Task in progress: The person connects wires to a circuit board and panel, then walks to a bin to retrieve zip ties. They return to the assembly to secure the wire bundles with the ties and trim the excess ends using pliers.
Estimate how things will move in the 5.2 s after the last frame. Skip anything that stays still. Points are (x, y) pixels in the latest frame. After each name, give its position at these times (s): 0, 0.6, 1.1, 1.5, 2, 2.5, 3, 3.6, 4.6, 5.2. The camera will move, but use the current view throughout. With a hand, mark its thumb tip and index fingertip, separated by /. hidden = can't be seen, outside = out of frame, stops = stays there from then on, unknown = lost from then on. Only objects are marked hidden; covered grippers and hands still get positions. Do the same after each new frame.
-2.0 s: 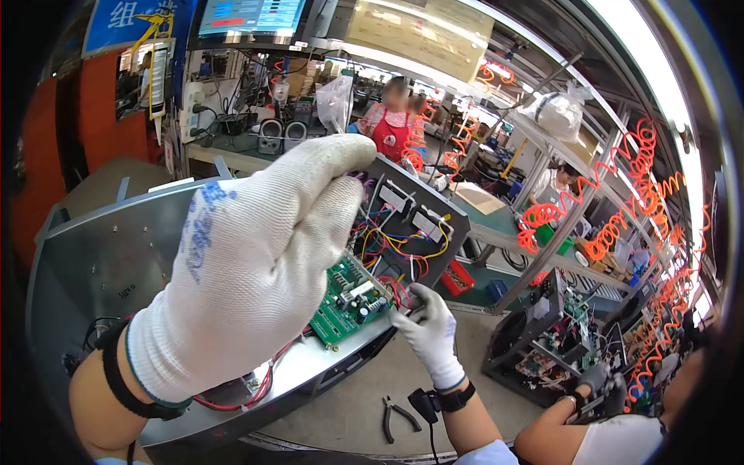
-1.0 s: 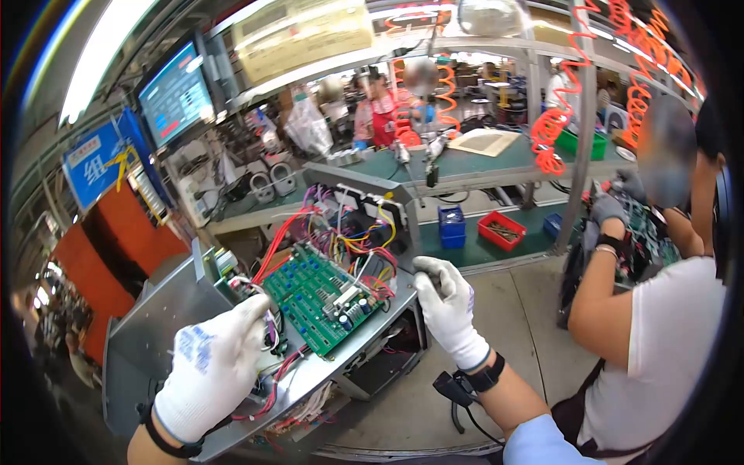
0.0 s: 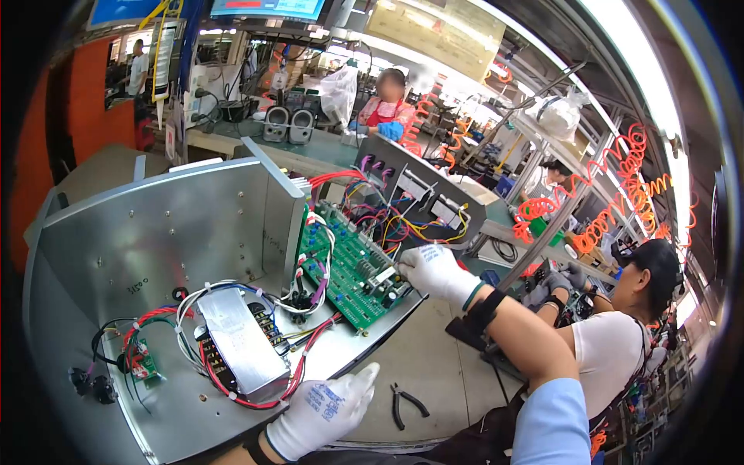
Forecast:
red and black wire with white connector: (399, 267) (482, 254) (440, 340) (429, 337) (468, 292) (475, 304) (485, 288) (481, 295) (450, 327) (445, 303)
left hand: (368, 393)/(373, 368) (415, 369)/(416, 349) (443, 346)/(439, 344) (443, 349)/(427, 342) (461, 303)/(462, 290) (451, 292)/(457, 280) (466, 298)/(468, 282) (473, 304)/(470, 305) (472, 340)/(452, 331) (445, 280)/(452, 273)
right hand: (401, 267)/(407, 270) (488, 258)/(484, 238) (459, 346)/(446, 328) (428, 367)/(446, 329) (475, 300)/(488, 261) (504, 317)/(470, 283) (504, 268)/(503, 250) (492, 288)/(490, 262) (458, 352)/(463, 325) (453, 275)/(428, 276)

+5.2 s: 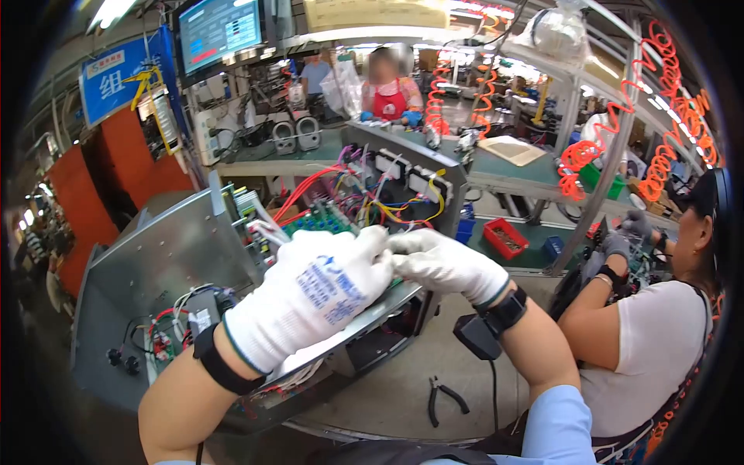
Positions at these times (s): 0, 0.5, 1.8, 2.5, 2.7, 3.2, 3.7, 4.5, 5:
red and black wire with white connector: (391, 296) (390, 273) (377, 236) (382, 246) (381, 250) (380, 252) (385, 254) (397, 251) (397, 251)
bunch of white zip ties: hidden hidden (145, 366) hidden hidden hidden hidden (281, 388) (262, 408)
left hand: (365, 271)/(377, 262) (381, 267)/(375, 298) (251, 404)/(256, 373) (310, 426)/(311, 407) (313, 419)/(316, 401) (321, 415)/(326, 396) (336, 405)/(346, 384) (354, 424)/(363, 403) (348, 435)/(353, 415)
right hand: (386, 264)/(369, 267) (403, 275)/(396, 254) (383, 237)/(389, 233) (386, 254)/(397, 251) (387, 252)/(396, 250) (385, 251)/(399, 250) (388, 253)/(397, 253) (417, 260)/(417, 244) (412, 255)/(411, 234)

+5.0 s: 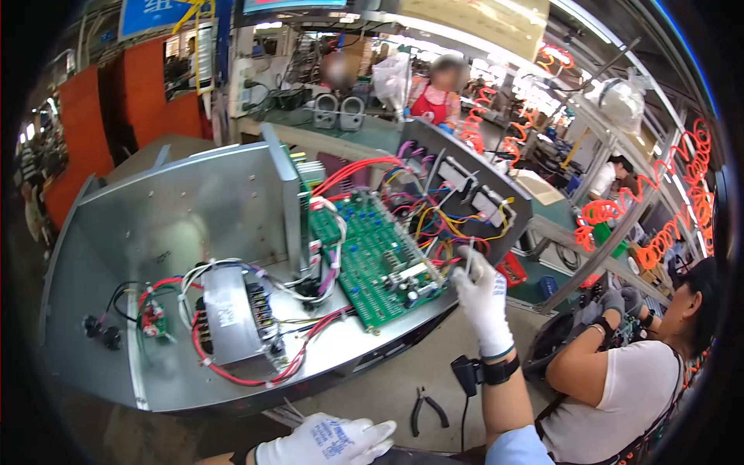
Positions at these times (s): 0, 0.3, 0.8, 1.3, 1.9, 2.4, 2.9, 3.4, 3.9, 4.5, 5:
bunch of white zip ties: (285, 415) (280, 414) (298, 333) (305, 335) hidden hidden hidden hidden hidden hidden hidden
left hand: (384, 448)/(391, 428) (377, 422)/(381, 400) (356, 346)/(356, 324) (357, 354)/(361, 331) (393, 344)/(409, 319) (469, 456)/(477, 431) unknown
right hand: (459, 271)/(461, 250) (462, 269)/(467, 245) (471, 262)/(470, 248) (464, 266)/(468, 250) (409, 399)/(406, 394) (422, 455)/(411, 445) unknown

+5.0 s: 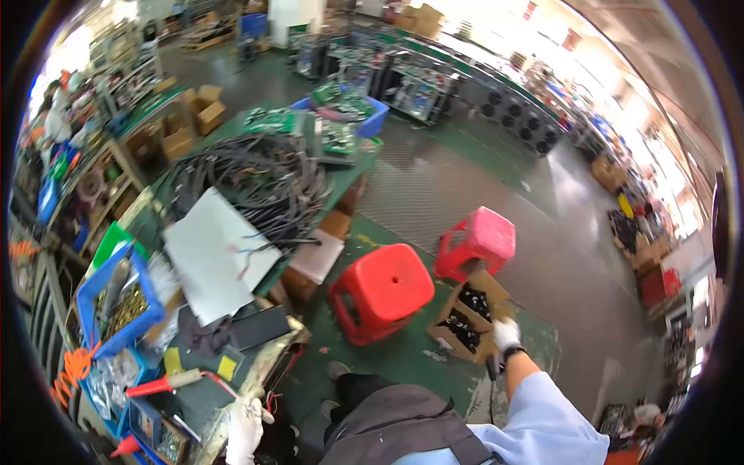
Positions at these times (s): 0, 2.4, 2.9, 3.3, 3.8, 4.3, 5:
left hand: (253, 402)/(261, 393) (372, 71)/(371, 74) unknown
right hand: (491, 327)/(494, 326) (422, 72)/(421, 75) unknown

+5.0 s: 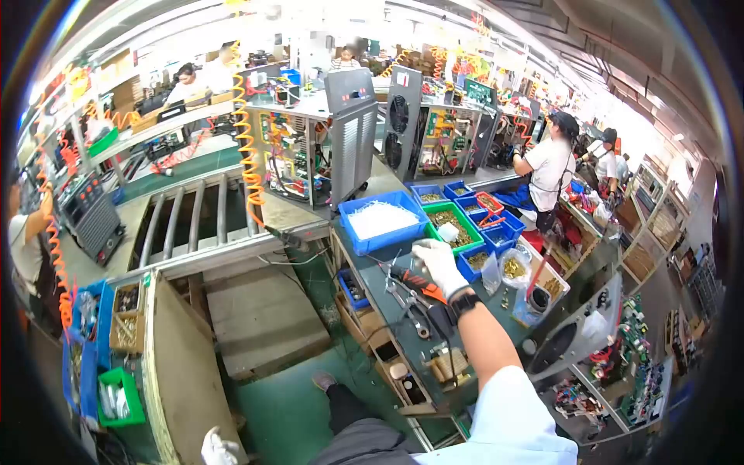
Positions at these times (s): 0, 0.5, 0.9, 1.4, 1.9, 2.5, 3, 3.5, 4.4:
bunch of white zip ties: hidden hidden hidden hidden (243, 292) outside hidden hidden hidden

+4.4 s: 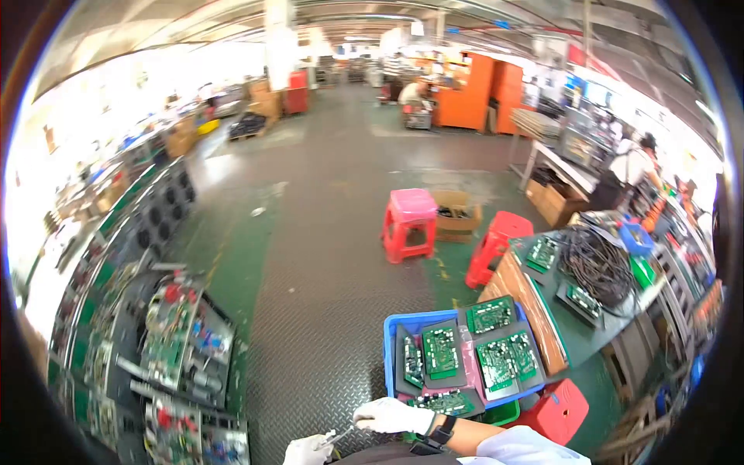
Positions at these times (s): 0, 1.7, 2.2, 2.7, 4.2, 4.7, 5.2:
bunch of white zip ties: (331, 437) hidden (417, 114) (470, 119) (565, 103) (582, 132) (594, 141)

